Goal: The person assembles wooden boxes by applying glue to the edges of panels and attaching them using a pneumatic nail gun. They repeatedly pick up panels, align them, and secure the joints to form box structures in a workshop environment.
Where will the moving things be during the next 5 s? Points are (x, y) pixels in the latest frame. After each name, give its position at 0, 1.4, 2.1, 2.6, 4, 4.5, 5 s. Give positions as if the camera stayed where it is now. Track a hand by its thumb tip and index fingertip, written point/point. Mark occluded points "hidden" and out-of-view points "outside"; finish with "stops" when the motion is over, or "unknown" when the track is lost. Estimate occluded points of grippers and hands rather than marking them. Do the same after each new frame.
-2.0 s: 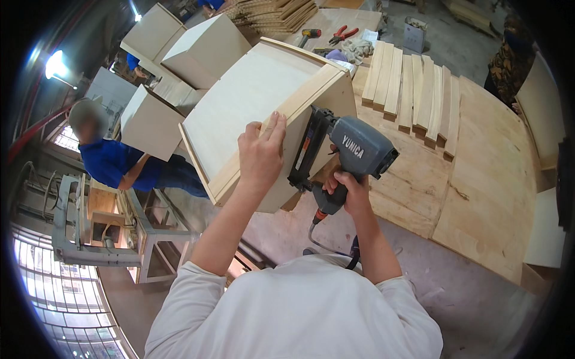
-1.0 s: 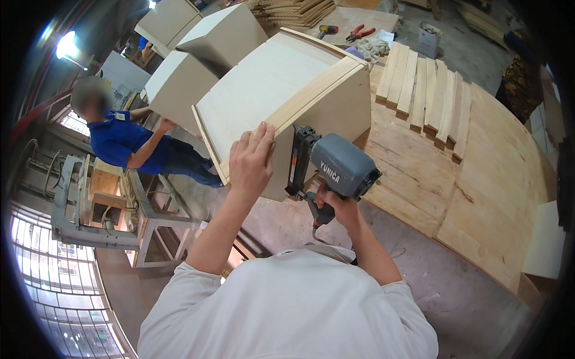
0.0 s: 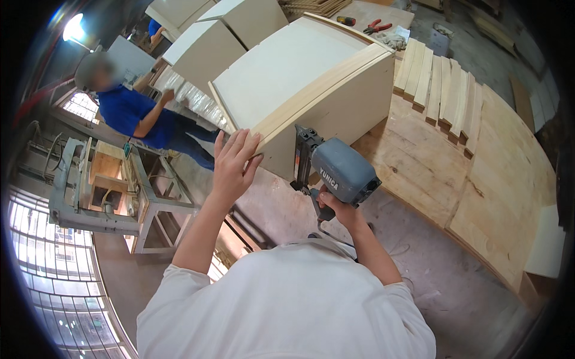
grey pneumatic nail gun: (334, 173) (311, 190) (378, 207) (372, 210) (431, 160) stops
wooden drawer box with trim strip: (304, 92) (297, 97) (329, 97) (327, 100) (303, 107) (429, 109) (545, 192)
left hand: (259, 158)/(258, 136) (258, 161)/(255, 139) (362, 153)/(362, 138) (353, 150)/(355, 136) (240, 184)/(247, 167) (281, 165)/(298, 144) (531, 178)/(521, 136)
right hand: (320, 196)/(321, 195) (295, 213)/(298, 204) (346, 213)/(349, 211) (350, 210)/(354, 211) (399, 134)/(381, 128) (474, 202)/(469, 177) (526, 259)/(527, 256)

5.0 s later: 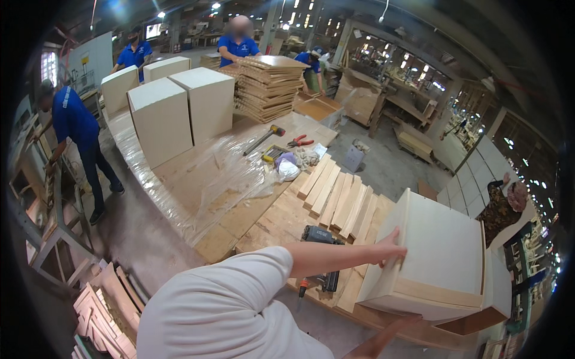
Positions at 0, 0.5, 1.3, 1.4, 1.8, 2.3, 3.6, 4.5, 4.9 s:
grey pneumatic nail gun: (319, 251) (319, 251) (317, 253) (318, 253) (320, 249) (296, 174) (222, 164) (196, 183) (229, 224)
wooden drawer box with trim strip: (429, 260) (403, 259) stops
plain dovetailed wooden drawer box: (162, 121) (162, 121) (145, 112) (150, 119) (177, 145) (176, 164) (155, 167) (138, 166) (178, 168)
left hand: (405, 254)/(398, 227) (300, 223)/(301, 217) (148, 143)/(141, 139) (160, 151)/(155, 151) (189, 204)/(183, 196) (176, 242)/(176, 231) (179, 242)/(179, 231) (142, 193)/(144, 193) (152, 132)/(158, 134)
right hand: (423, 311)/(425, 310) (332, 284)/(339, 279) (301, 260)/(323, 248) (301, 261)/(326, 247) (310, 256)/(325, 243) (297, 169)/(296, 159) (212, 152)/(219, 152) (185, 200)/(193, 186) (224, 248)/(228, 222)

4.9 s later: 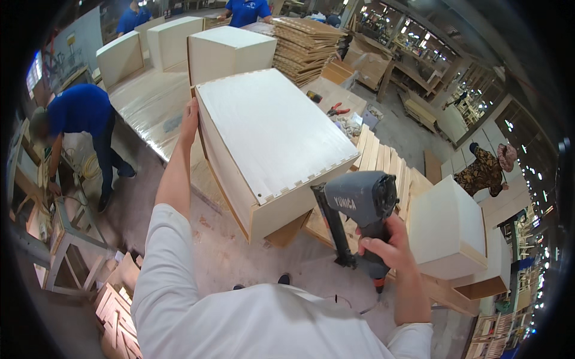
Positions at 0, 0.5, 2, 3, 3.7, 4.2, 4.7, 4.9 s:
grey pneumatic nail gun: (359, 215) (332, 106) (358, 131) (281, 141) (373, 216) (363, 221) (366, 223) (368, 225)
plain dovetailed wooden drawer box: (270, 148) (247, 130) (250, 136) (219, 140) (316, 136) (240, 85) (211, 90) (270, 88)
left hand: (193, 98)/(197, 100) (148, 188)/(148, 193) (228, 217)/(220, 214) (234, 219)/(226, 214) (277, 199)/(266, 185) (159, 95)/(162, 94) (213, 178)/(209, 167) (223, 164)/(220, 150)
right hand: (366, 242)/(365, 215) (330, 116)/(331, 105) (363, 117)/(357, 114) (290, 140)/(290, 141) (373, 216)/(374, 209) (363, 220)/(366, 217) stops

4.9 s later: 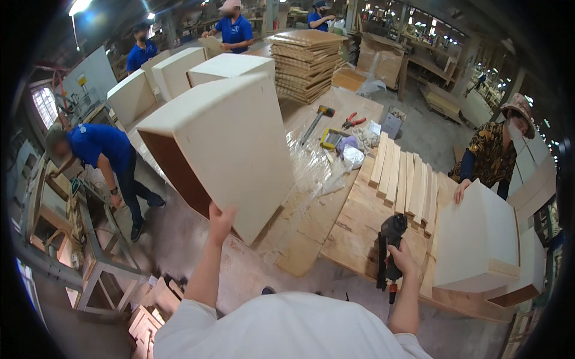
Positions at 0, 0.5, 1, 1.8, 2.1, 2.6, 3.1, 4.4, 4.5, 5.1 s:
grey pneumatic nail gun: (391, 249) (408, 229) (409, 184) (374, 203) (364, 211) (318, 234) (295, 248) (396, 252) (401, 252) (394, 254)
plain dovetailed wooden drawer box: (223, 153) (267, 187) (272, 186) (263, 188) (263, 190) (257, 195) (250, 196) (242, 196) (246, 171) (235, 163)
left hand: (231, 205)/(227, 190) (203, 180)/(215, 175) (208, 183)/(224, 177) (211, 181)/(226, 178) (212, 181)/(227, 178) (215, 176)/(231, 172) (218, 178)/(231, 172) (223, 197)/(227, 181) (252, 163)/(248, 152) (147, 180)/(144, 173)
right hand: (387, 245)/(390, 240) (412, 232)/(411, 222) (416, 166)/(411, 163) (384, 203)/(377, 194) (374, 213)/(372, 206) (331, 244)/(332, 231) (317, 267)/(316, 246) (397, 251)/(398, 246) (400, 255)/(401, 249) (390, 254)/(393, 247)

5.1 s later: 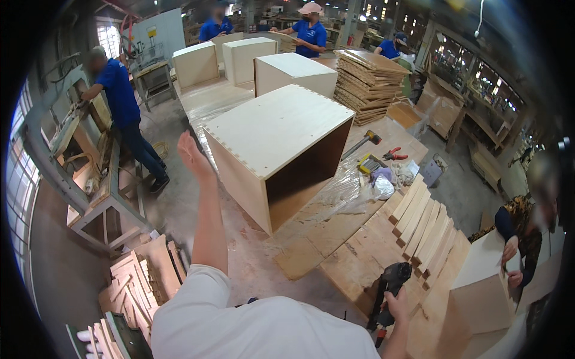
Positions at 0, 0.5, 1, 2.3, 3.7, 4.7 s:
grey pneumatic nail gun: (389, 293) (424, 254) (414, 218) (369, 205) (387, 217) (393, 281)
plain dovetailed wooden drawer box: (279, 153) (308, 181) (301, 183) (295, 182) (301, 186) (301, 186)
left hand: (195, 137)/(194, 130) (253, 222)/(249, 215) (253, 234)/(247, 229) (256, 232)/(247, 229) (248, 250)/(240, 235) (364, 293)/(363, 280)
right hand: (386, 292)/(391, 286) (434, 254)/(434, 246) (419, 205)/(418, 204) (371, 204)/(376, 199) (410, 214)/(402, 202) (408, 283)/(401, 281)

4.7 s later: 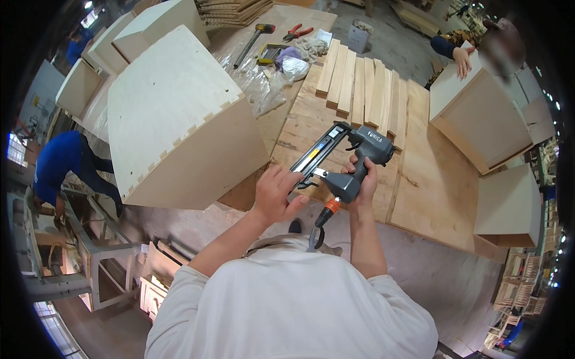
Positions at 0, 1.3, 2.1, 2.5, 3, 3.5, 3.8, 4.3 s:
grey pneumatic nail gun: (349, 162) (324, 163) (325, 167) (328, 167) (329, 169) (342, 175) (335, 176) (334, 171)
left hand: (310, 195)/(302, 179) (300, 126)/(307, 135) (305, 137)/(308, 139) (305, 144)/(311, 146) (307, 146)/(313, 149) (271, 171)/(286, 176) (262, 181)/(278, 177) (260, 174)/(276, 166)
right hand: (367, 157)/(358, 158) (345, 152)/(335, 152) (346, 157)/(336, 158) (350, 158)/(339, 159) (351, 160)/(341, 163) (368, 159)/(357, 162) (362, 160)/(352, 163) (361, 156)/(349, 161)

